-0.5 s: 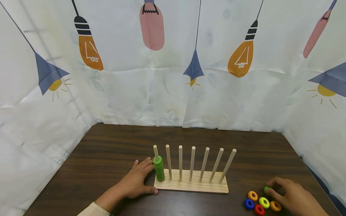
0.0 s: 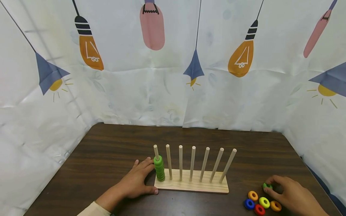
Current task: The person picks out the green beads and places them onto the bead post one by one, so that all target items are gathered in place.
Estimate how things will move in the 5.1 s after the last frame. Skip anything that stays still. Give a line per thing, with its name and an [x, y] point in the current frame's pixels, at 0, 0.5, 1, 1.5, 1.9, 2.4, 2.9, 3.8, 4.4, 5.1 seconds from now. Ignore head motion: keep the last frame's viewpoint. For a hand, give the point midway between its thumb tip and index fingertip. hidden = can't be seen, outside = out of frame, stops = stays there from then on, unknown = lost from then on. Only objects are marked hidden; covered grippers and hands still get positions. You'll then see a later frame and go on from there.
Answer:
green wooden ring bead: [267, 187] [257, 177] [250, 166] [250, 158] [249, 154] [246, 150] [241, 147] [227, 147] [216, 147] [207, 147]
right hand: [260, 190] [251, 183] [246, 171] [245, 163] [243, 158] [242, 153] [236, 150] [220, 151] [210, 150] [201, 150]

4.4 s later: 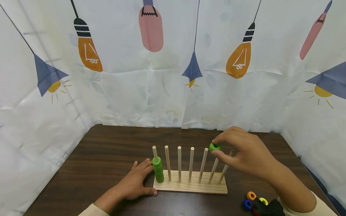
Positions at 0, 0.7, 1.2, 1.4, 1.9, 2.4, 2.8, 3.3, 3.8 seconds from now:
green wooden ring bead: [215, 148] [206, 147] [198, 146] [195, 147] [189, 146] [182, 145] [175, 145] [168, 144] [160, 144]
right hand: [208, 151] [199, 151] [191, 150] [189, 150] [182, 150] [174, 149] [167, 148] [160, 148] [152, 149]

